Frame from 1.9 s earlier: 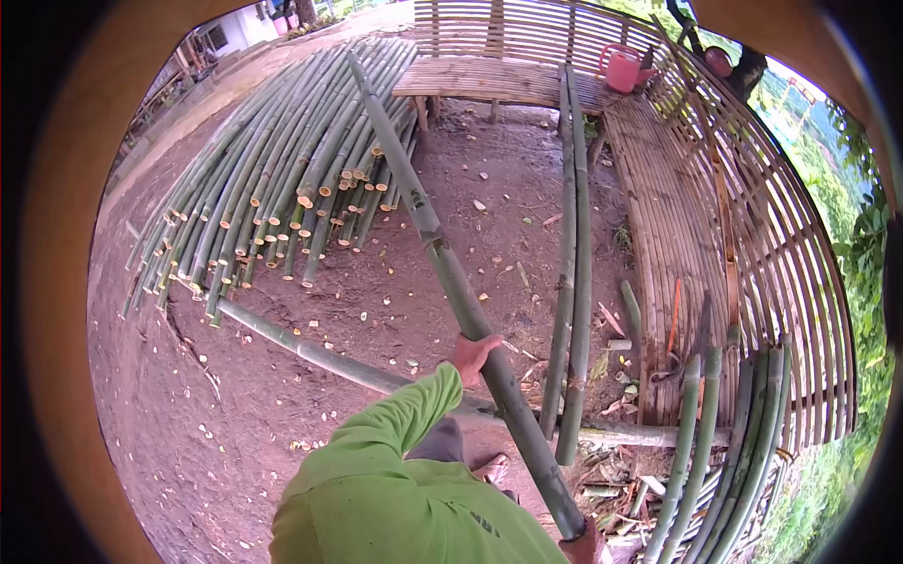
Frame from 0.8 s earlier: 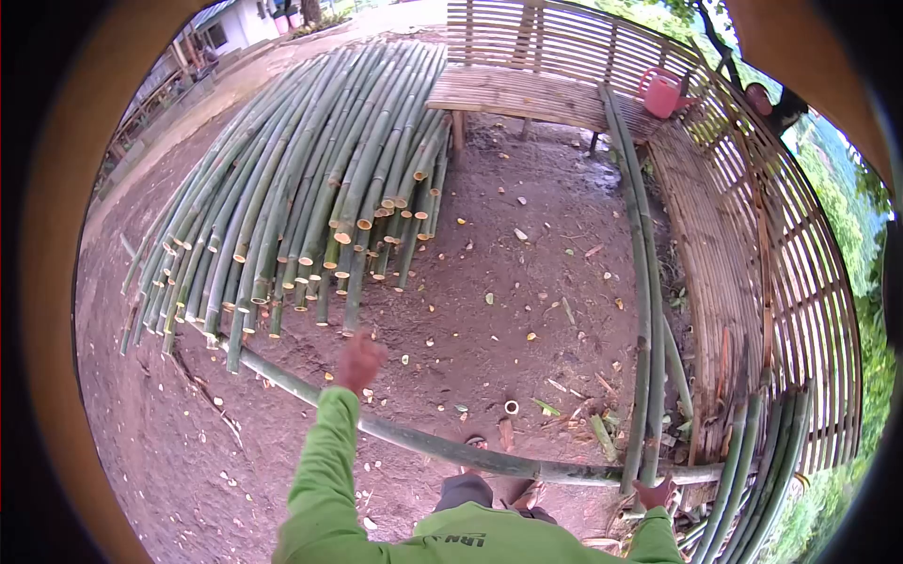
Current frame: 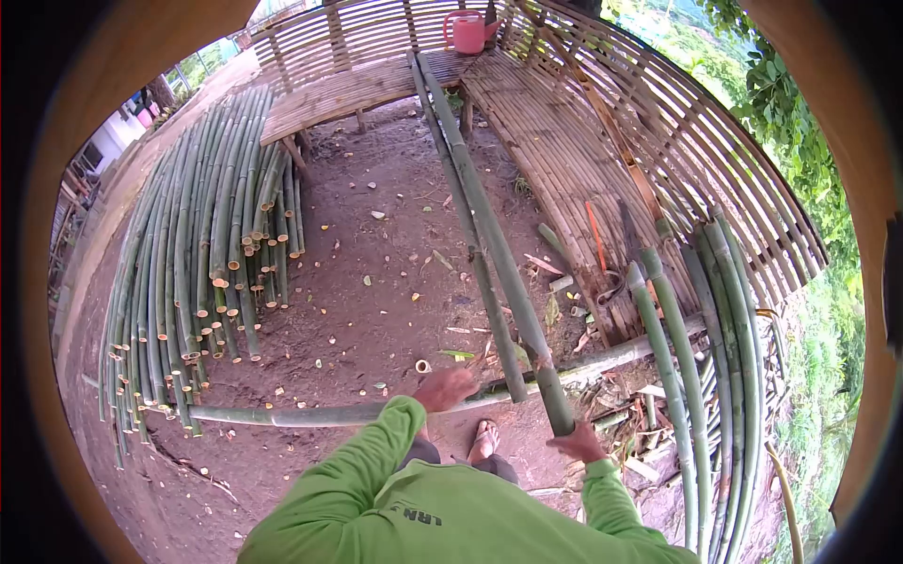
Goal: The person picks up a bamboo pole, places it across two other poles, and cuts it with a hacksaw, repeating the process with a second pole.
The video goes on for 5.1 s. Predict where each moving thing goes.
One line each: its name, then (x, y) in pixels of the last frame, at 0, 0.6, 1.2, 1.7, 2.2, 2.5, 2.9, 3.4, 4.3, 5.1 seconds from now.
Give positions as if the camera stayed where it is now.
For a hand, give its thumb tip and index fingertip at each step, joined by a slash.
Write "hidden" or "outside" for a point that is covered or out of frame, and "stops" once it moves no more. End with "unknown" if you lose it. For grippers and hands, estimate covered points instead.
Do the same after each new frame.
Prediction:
green bamboo pole: (494, 237) (505, 257) (288, 278) (195, 300) (181, 219) hidden hidden hidden hidden hidden
long green bamboo pole: (679, 416) (679, 416) (679, 416) (679, 416) (679, 416) (679, 416) (679, 416) (687, 404) (573, 338) (587, 339)
left hand: (474, 389)/(469, 382) (563, 368)/(561, 370) (316, 297)/(321, 306) (273, 403)/(253, 399) (225, 317)/(209, 308) (335, 421)/(324, 407) (383, 430)/(370, 419) (555, 456)/(542, 445) (568, 383)/(556, 379) (572, 322)/(548, 322)
right hand: (548, 444)/(563, 435) (584, 533)/(597, 528) (419, 426)/(433, 401) (343, 418)/(348, 389) (412, 399)/(430, 380) (491, 434)/(505, 421) (662, 454)/(683, 435) (662, 463)/(672, 449) (607, 496)/(619, 484) (600, 510)/(612, 498)

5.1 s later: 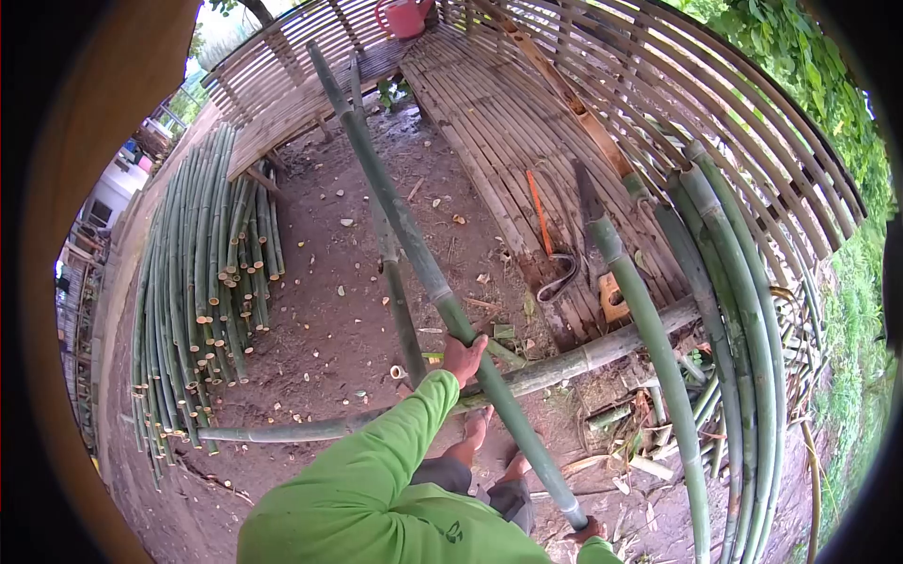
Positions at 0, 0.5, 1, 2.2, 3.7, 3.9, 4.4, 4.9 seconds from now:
long green bamboo pole: (483, 364) (483, 329) (455, 299) (472, 360) (457, 379) (453, 383) (455, 395) (464, 394)
hacksaw with orange blade: (545, 228) (545, 228) (545, 228) (545, 228) (416, 425) (416, 424) (416, 435) (422, 432)
left hand: (485, 335)/(462, 335) (473, 266)/(461, 269) (448, 236)/(431, 240) (492, 324)/(485, 292) (349, 453)/(341, 452) (357, 449)/(351, 445) stops
right hand: (564, 536)/(584, 520) (554, 508)/(573, 493) (517, 485)/(537, 469) (490, 414)/(510, 421) (469, 423)/(486, 428) (471, 421)/(482, 430) stops

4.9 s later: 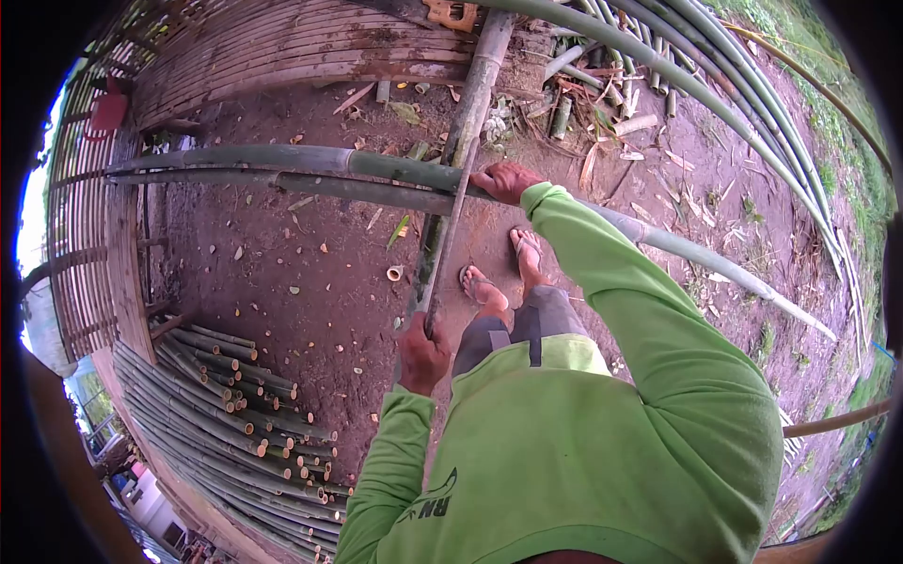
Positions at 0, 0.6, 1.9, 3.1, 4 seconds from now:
long green bamboo pole: (440, 178) (452, 209) (436, 196) (432, 198) (435, 204)
hacksaw with orange blade: (451, 233) (476, 274) (508, 246) (510, 285) (508, 202)
left hand: (437, 317)/(432, 324) (461, 362)/(452, 365) (506, 323)/(494, 320) (508, 363)/(496, 359) (510, 245)/(497, 249)
right hand: (473, 179)/(491, 189) (510, 237)/(508, 226) (513, 227)/(507, 217) stops

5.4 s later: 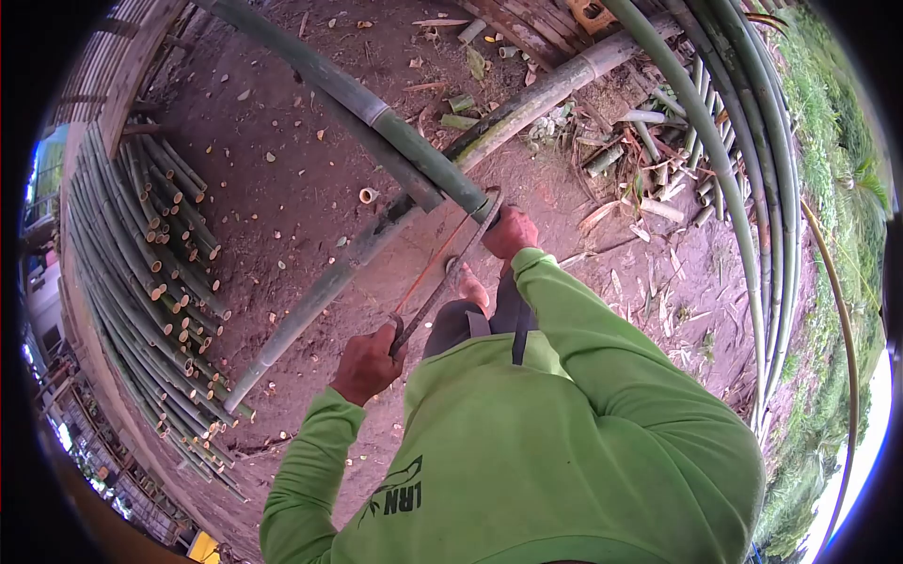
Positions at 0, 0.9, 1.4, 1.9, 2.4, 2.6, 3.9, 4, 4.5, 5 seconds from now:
long green bamboo pole: (430, 162) (466, 117) (489, 101) (559, 202) (604, 129) (581, 72) (451, 9) (435, 15) outside outside
hacksaw with orange blade: (444, 271) (496, 235) (538, 213) (517, 195) (439, 243) (371, 208) (293, 175) (289, 189) (265, 173) (222, 191)
left hand: (408, 339)/(398, 327) (462, 302)/(452, 293) (504, 294)/(488, 284) (485, 247)/(472, 241) (415, 346)/(405, 369) (377, 346)/(381, 369) (313, 311)/(333, 335) (309, 316)/(330, 337) (290, 274)/(300, 286) (250, 280)/(253, 301)
right hand: (490, 229)/(500, 217) (535, 191)/(543, 183) (552, 168)/(565, 167) (554, 218)/(561, 200) (534, 56)/(550, 39) (470, 106)/(487, 53) (567, 164)/(590, 114) (582, 203)/(598, 169) (518, 127)/(531, 119) (350, 23)/(365, 3)

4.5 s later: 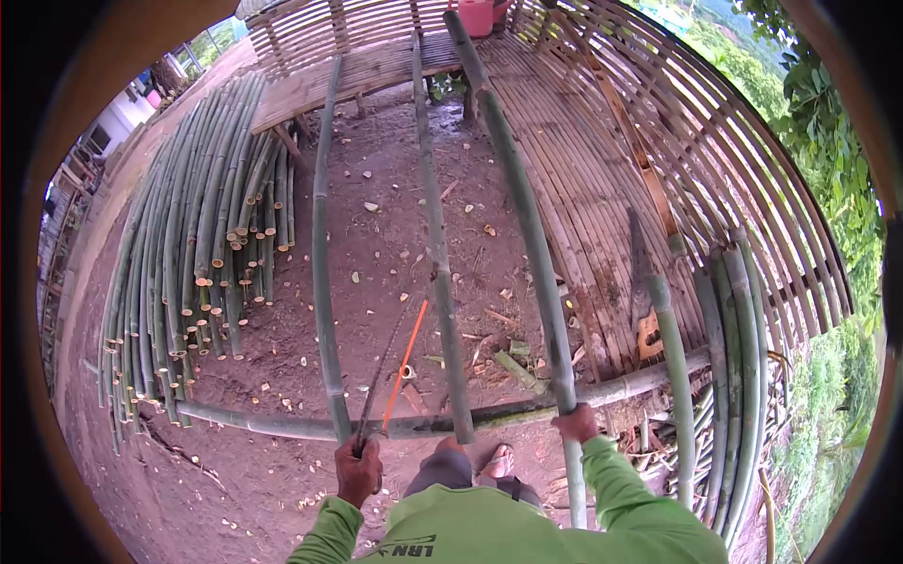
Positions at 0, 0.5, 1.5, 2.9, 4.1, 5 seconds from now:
long green bamboo pole: (542, 268) (484, 220) (466, 241) (494, 356) (503, 374) (520, 387)
hacksaw with orange blade: (395, 367) (355, 345) (373, 343) (464, 451) (473, 468) (492, 475)
left hand: (373, 441)/(373, 451) (343, 424)/(333, 435) (345, 412)/(340, 422) (406, 469)/(394, 466) (415, 484)/(405, 481) (428, 494)/(416, 494)
right hand: (553, 418)/(565, 413) (496, 269)/(514, 258) (480, 328)/(499, 326) (512, 445)/(517, 455) (518, 471)/(522, 469) (530, 463)/(529, 464)

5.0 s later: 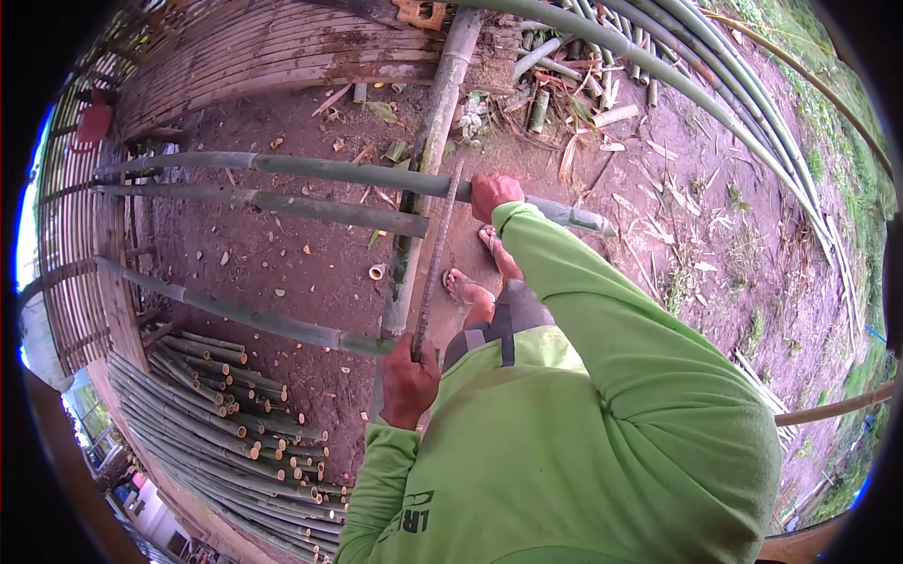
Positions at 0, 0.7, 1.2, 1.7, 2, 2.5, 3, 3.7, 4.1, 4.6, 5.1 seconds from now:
long green bamboo pole: (370, 175) (372, 182) (382, 183) (372, 186) (375, 183) (378, 183) (378, 184) (373, 151) (357, 186) (339, 187) (316, 166)
hacksaw with orange blade: (439, 254) (444, 224) (461, 178) (453, 196) (438, 239) (459, 170) (444, 218) (457, 193) (462, 234) (472, 203) (486, 244)
left hand: (425, 340)/(421, 352) (435, 296)/(430, 305) (445, 234)/(440, 252) (441, 261)/(434, 273) (429, 305)/(422, 321) (448, 238)/(444, 246) (437, 273)/(432, 281) (451, 266)/(443, 276) (461, 287)/(450, 293) (469, 246)/(459, 258) (474, 296)/(461, 304)
right hand: (481, 196)/(484, 196) (480, 210)/(481, 206) (479, 206)/(480, 203) (481, 207)/(481, 203) (478, 207)/(479, 206) (481, 210)/(481, 207) (480, 211)/(479, 208) (480, 189)/(482, 184) (484, 219)/(487, 212) (485, 227)/(488, 222) (585, 243)/(586, 235)

